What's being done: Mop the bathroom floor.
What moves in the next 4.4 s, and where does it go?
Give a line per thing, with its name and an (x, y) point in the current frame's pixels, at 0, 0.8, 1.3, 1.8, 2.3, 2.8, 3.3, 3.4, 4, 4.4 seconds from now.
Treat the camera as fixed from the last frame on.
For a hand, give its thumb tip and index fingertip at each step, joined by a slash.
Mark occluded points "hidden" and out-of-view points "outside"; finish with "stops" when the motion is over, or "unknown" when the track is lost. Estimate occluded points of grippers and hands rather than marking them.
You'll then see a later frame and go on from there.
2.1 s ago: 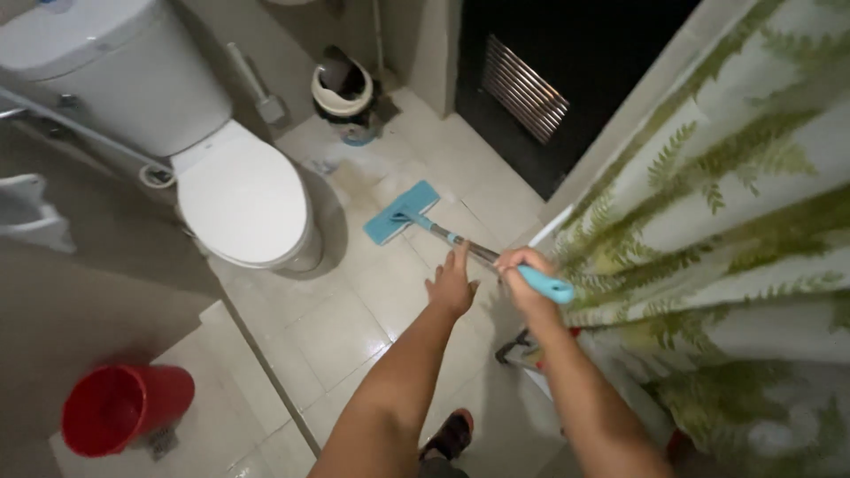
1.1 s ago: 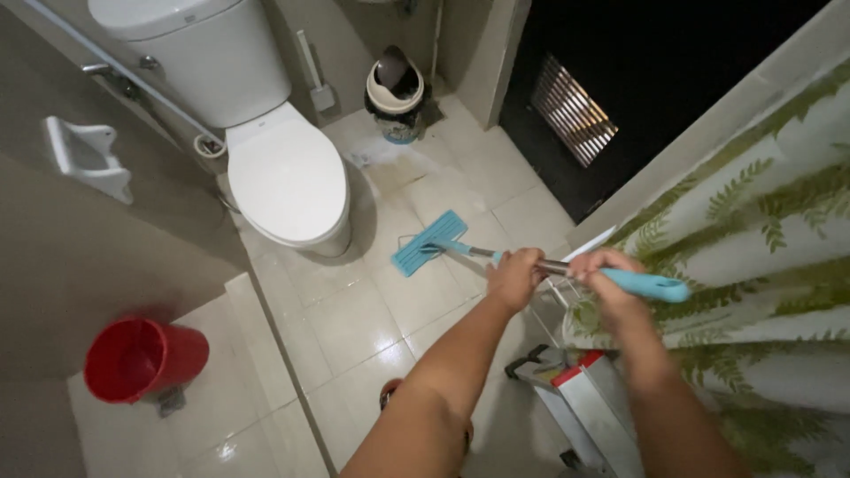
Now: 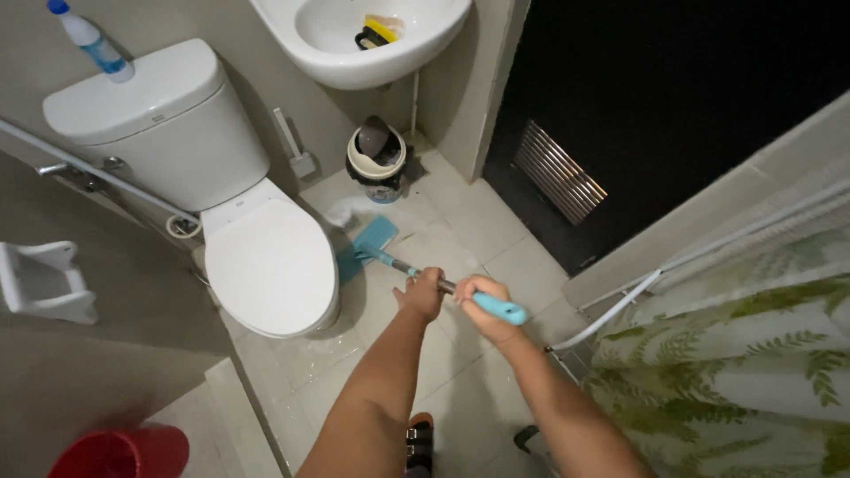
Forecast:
turquoise flat mop with metal handle: (412, 272) (515, 365) (420, 313) (380, 271) (443, 285) (491, 281) (466, 233) (468, 241) (521, 296) (498, 270)
left hand: (443, 292)/(442, 278) (550, 359)/(550, 348) (447, 323)/(444, 308) (419, 298)/(415, 279) (479, 298)/(474, 284) (524, 297)/(523, 288) (451, 314)/(437, 265) (451, 324)/(440, 273) (549, 324)/(556, 291) (501, 303)/(513, 271)
right hand: (464, 299)/(471, 301) (616, 370)/(625, 377) (472, 334)/(479, 337) (408, 298)/(413, 297) (490, 304)/(492, 305) (552, 300)/(552, 303) (495, 257)/(500, 255) (505, 271)/(509, 271) (590, 309)/(595, 315) (543, 308)/(545, 313)

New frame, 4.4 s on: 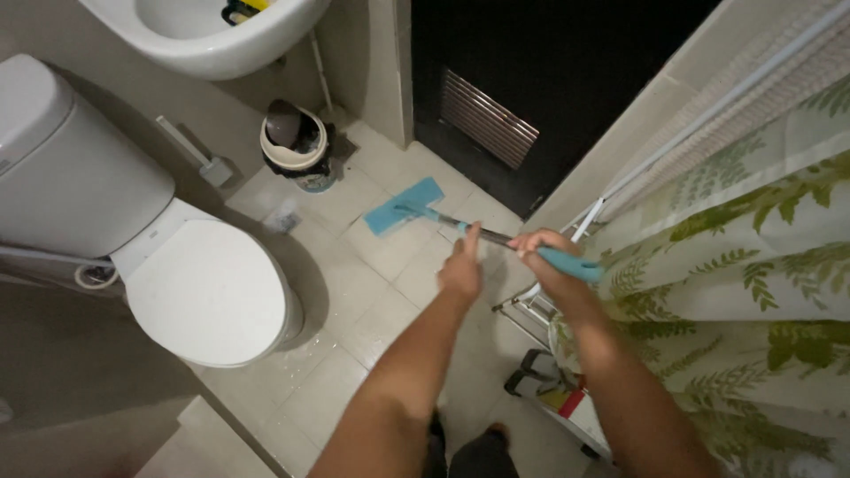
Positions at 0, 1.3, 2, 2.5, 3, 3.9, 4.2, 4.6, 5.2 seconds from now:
turquoise flat mop with metal handle: (464, 227) (614, 406) (545, 305) (503, 325) (495, 376) (404, 364) (488, 476) outside outside
left hand: (474, 260)/(478, 224) (608, 407)/(611, 393) (515, 399)/(532, 343) (481, 395)/(499, 334) (538, 412)/(557, 405) (433, 394)/(434, 360) outside/(530, 466) outside outside
right hand: (519, 254)/(522, 258) outside (557, 339)/(564, 340) (537, 386)/(540, 388) outside (449, 461)/(456, 464) outside outside outside

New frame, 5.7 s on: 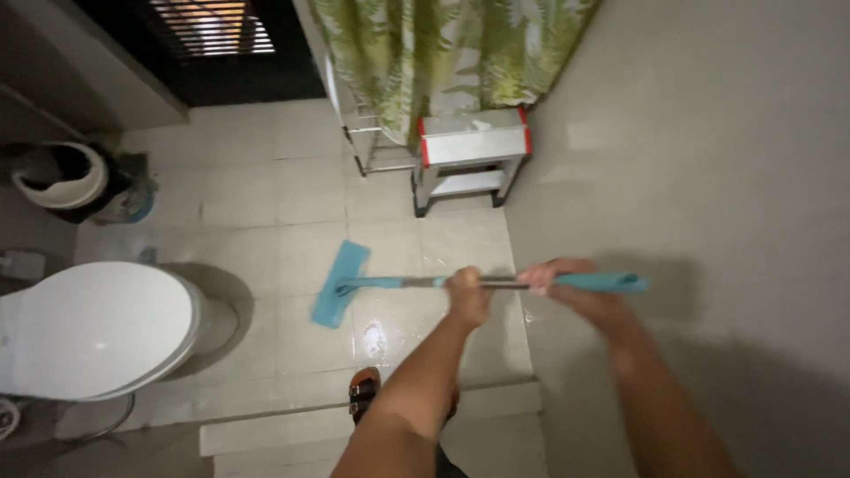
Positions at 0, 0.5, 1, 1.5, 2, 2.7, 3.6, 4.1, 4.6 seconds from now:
turquoise flat mop with metal handle: (441, 283) (542, 275) (452, 286) (324, 270) (442, 352) (490, 387) (347, 348) (523, 428) (496, 417)
left hand: (491, 290)/(481, 281) (591, 292)/(583, 275) (495, 308)/(492, 296) (358, 295)/(355, 280) (501, 373)/(495, 356) (550, 427)/(550, 417) (381, 353)/(376, 338) (579, 417)/(567, 402) (543, 402)/(529, 391)
right hand: (546, 294)/(545, 292) (650, 282)/(655, 287) (544, 307)/(549, 310) (363, 313)/(367, 315) (543, 423)/(536, 427) outside (408, 402)/(411, 403) (697, 458)/(690, 471) (656, 421)/(656, 442)

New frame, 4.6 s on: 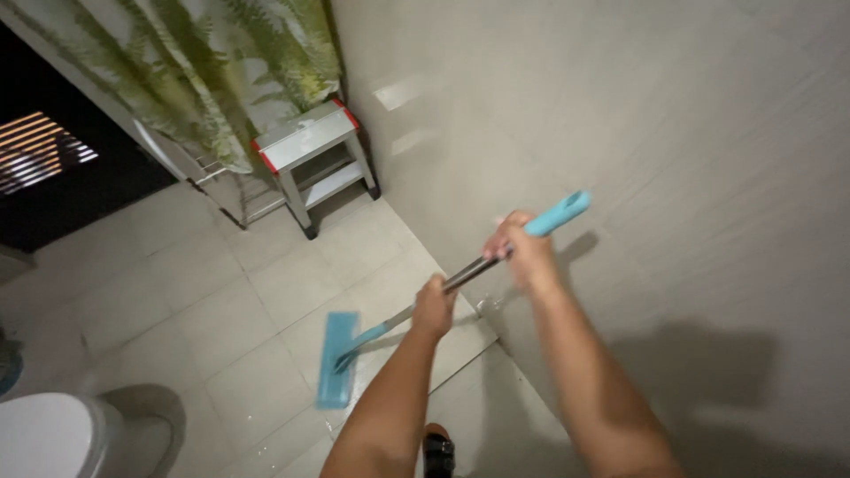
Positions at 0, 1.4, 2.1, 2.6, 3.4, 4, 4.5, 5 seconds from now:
turquoise flat mop with metal handle: (417, 308) (391, 311) (557, 241) (548, 235) (486, 264) (415, 298) (330, 332) (329, 319)
left hand: (456, 290)/(444, 289) (428, 283)/(411, 284) (540, 247)/(522, 242) (535, 238)/(529, 231) (503, 252)/(493, 246) (460, 285)/(459, 271) (367, 309)/(364, 304) (372, 315)/(373, 306)
right hand: (500, 223)/(507, 236) (450, 230)/(463, 242) (598, 178)/(609, 193) (596, 186)/(602, 201) (548, 189)/(563, 200) (561, 217)/(573, 246) (435, 268)/(446, 282) (408, 289)/(413, 302)

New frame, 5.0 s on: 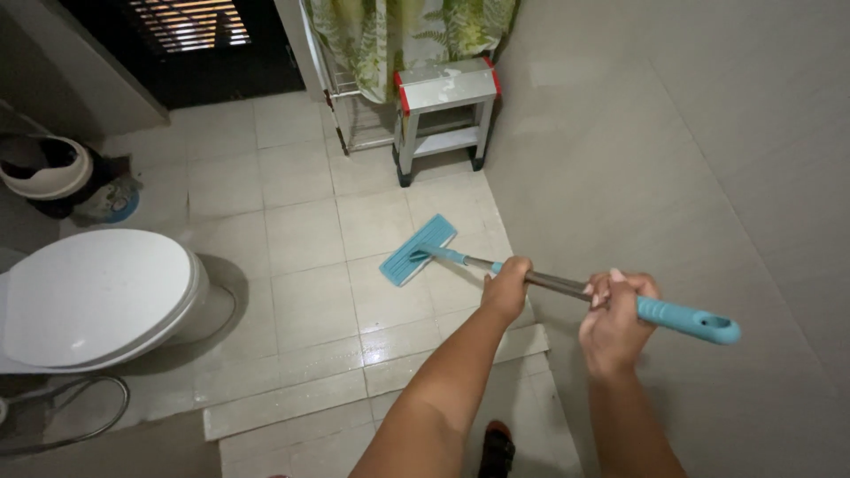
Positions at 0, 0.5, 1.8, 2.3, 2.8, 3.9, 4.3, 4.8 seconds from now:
turquoise flat mop with metal handle: (498, 268) (438, 286) (332, 388) (253, 422) (228, 430) (312, 358) (231, 371) (287, 300)
left hand: (524, 282)/(529, 274) (475, 293)/(479, 289) (371, 382)/(367, 371) (312, 419)/(295, 403) (292, 420)/(274, 406) (374, 333)/(362, 329) (283, 355)/(274, 350) (333, 287)/(319, 282)
right hand: (620, 276)/(625, 291) (561, 282)/(564, 294) (421, 381)/(425, 384) (332, 415)/(337, 421) (300, 423)/(308, 428) (396, 304)/(412, 317) (277, 351)/(283, 356) (337, 258)/(342, 265)

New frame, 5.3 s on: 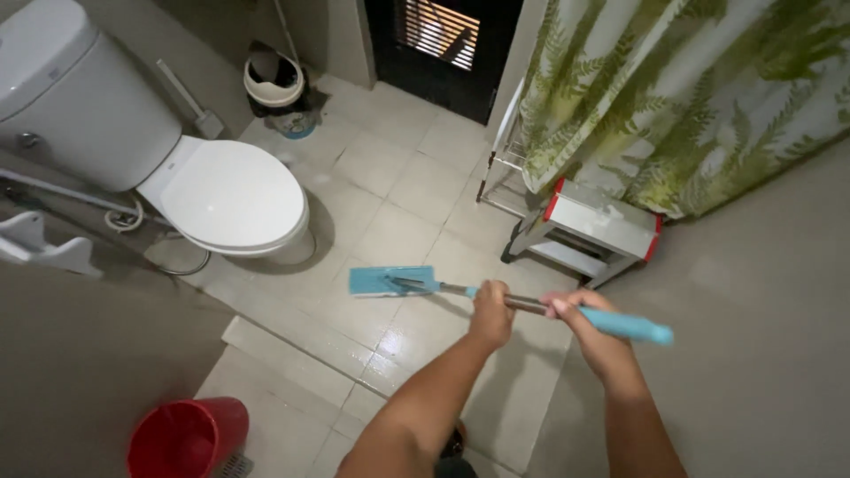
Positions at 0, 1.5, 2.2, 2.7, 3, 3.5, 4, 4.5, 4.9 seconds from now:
turquoise flat mop with metal handle: (471, 292) (378, 127) (361, 86) (353, 79) (351, 75) (344, 75) (329, 79) (319, 83) (320, 84)
left hand: (507, 303)/(503, 290) (417, 149)/(403, 130) (392, 96)/(388, 89) (383, 89)/(376, 84) (380, 85)/(375, 82) (371, 86)/(365, 80) (358, 86)/(353, 82) (351, 89)/(346, 84) (351, 96)/(345, 86)
right hand: (558, 305)/(562, 315) (419, 113)/(423, 113) (389, 84)/(392, 85) (376, 75)/(379, 75) (375, 72)/(379, 73) (364, 68)/(371, 69) (351, 71)/(353, 71) (343, 78)/(343, 79) (342, 77)/(347, 76)

